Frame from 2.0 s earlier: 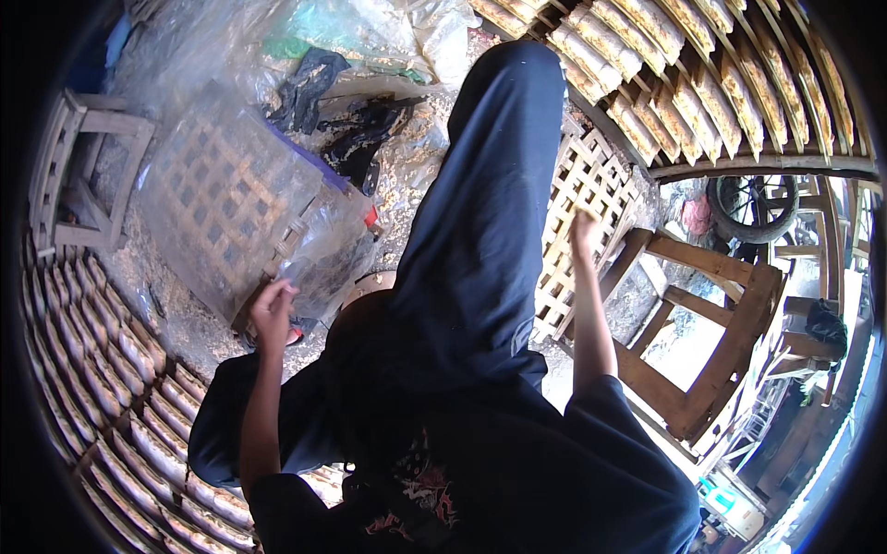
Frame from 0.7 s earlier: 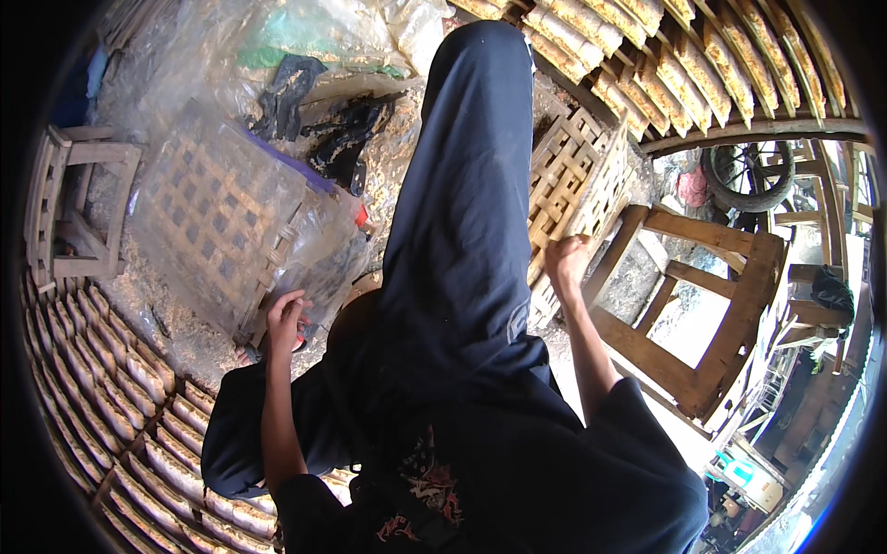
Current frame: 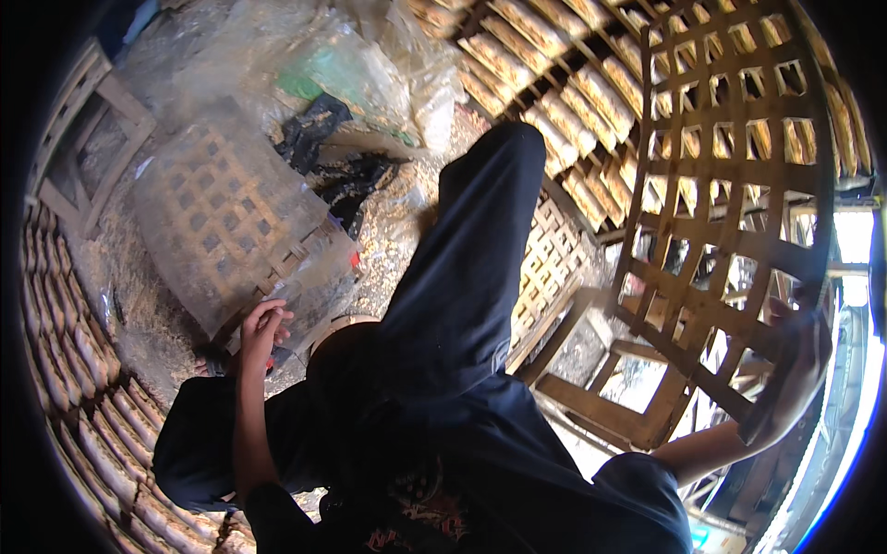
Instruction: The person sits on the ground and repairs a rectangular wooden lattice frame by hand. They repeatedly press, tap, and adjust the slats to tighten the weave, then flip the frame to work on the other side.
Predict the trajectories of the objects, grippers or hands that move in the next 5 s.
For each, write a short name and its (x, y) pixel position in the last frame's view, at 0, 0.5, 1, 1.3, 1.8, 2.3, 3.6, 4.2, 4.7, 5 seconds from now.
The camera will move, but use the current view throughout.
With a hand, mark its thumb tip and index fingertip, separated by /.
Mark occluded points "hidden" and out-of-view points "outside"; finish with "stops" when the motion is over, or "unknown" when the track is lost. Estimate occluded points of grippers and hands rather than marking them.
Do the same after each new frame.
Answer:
woven bamboo lattice tray: (721, 194) (347, 54) (190, 201) (224, 221) (244, 216) (247, 224) (248, 223) (253, 225) stops
left hand: (278, 309)/(282, 302) (211, 273)/(231, 250) (101, 329)/(120, 274) (117, 318)/(152, 300) (194, 322)/(206, 320) (192, 334)/(189, 335) (205, 322)/(193, 324) stops
right hand: (810, 311)/(800, 291) (586, 22)/(548, 30) (339, 246)/(316, 227) (384, 198)/(369, 194) (372, 192)/(356, 187) (350, 236)/(339, 223) (319, 244)/(315, 246) (316, 237)/(314, 235) (316, 232)/(318, 219) (319, 242)/(324, 230)

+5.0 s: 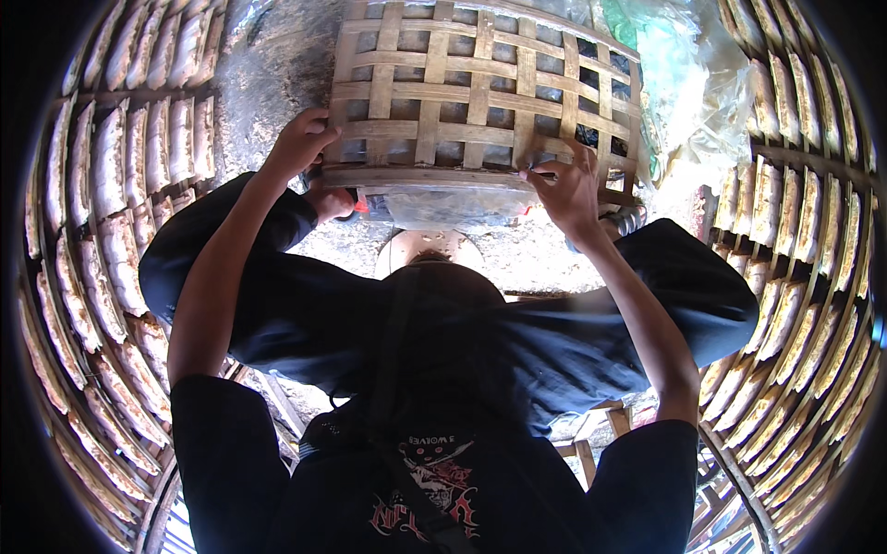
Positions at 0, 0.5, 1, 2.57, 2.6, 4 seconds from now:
woven bamboo lattice tray: (484, 96) (485, 97) (484, 96) (491, 99) (491, 100) (502, 124)
left hand: (339, 129)/(329, 114) (339, 126)/(328, 115) (337, 129)/(327, 115) (332, 37)/(341, 77) (326, 34)/(336, 74) (386, 24)/(392, 37)
right hand: (528, 177)/(540, 170) (552, 163)/(554, 161) (505, 228)/(500, 210) (486, 212)/(482, 204) (485, 213)/(482, 204) (502, 53)/(538, 41)

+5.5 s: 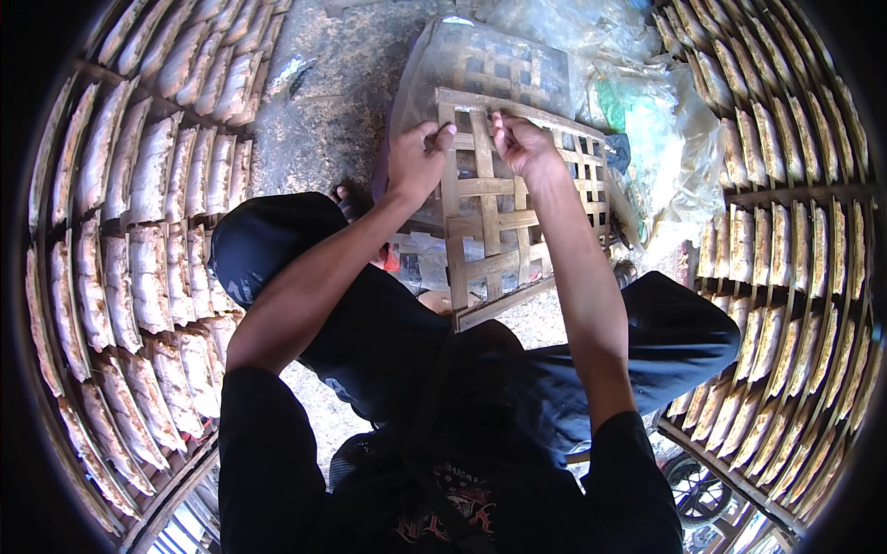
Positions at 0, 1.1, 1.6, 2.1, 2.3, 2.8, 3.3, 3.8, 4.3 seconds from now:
right hand: (500, 114)/(495, 113) (533, 128)/(528, 121) (499, 105)/(496, 109) (487, 112)/(486, 111) (490, 112)/(482, 111) (520, 123)/(514, 123) (635, 248)/(636, 250) (591, 241)/(599, 234) (576, 248)/(581, 255)

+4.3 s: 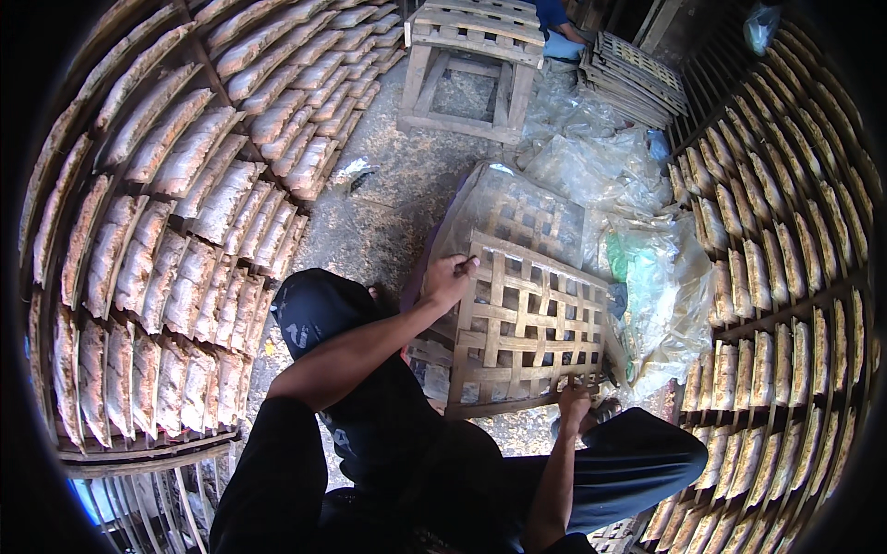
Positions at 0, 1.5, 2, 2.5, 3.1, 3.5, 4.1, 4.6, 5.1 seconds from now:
right hand: (566, 382)/(569, 389) (580, 381)/(586, 390) (586, 384)/(593, 393) (583, 384)/(589, 388) (589, 385)/(587, 380) (629, 399)/(623, 397) (575, 379)/(581, 392) stops

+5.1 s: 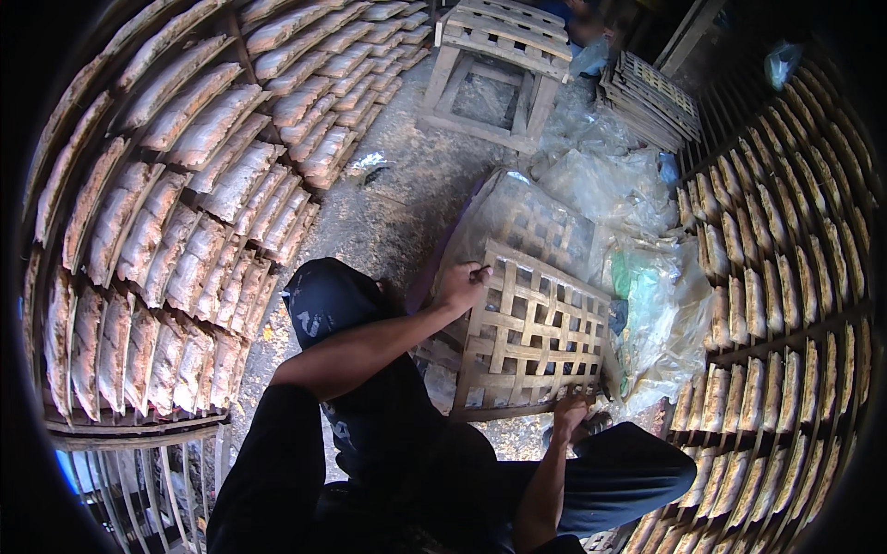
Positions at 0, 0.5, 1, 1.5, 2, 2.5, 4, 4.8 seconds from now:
right hand: (574, 390)/(574, 401) (633, 432)/(633, 417) (569, 384)/(569, 376) (519, 413)/(521, 405) (510, 405)/(516, 406) (515, 401)/(512, 411) (509, 407)/(514, 403) (568, 409)/(567, 408)

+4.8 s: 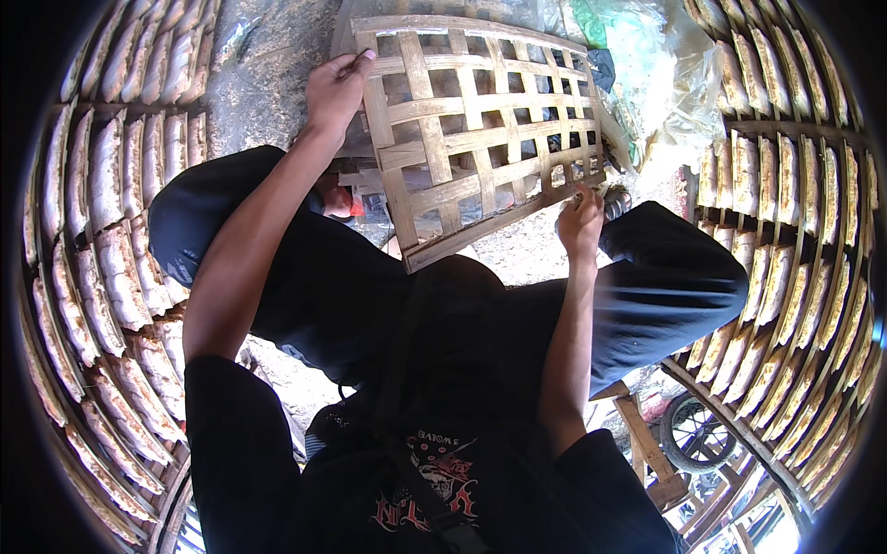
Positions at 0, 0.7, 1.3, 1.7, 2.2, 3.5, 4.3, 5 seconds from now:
right hand: (571, 194)/(569, 194) (568, 210)/(549, 188) (561, 214)/(542, 190) (561, 219)/(545, 192) (563, 215)/(545, 187) (536, 202)/(538, 193) (536, 197)/(535, 195) (574, 129)/(583, 139)

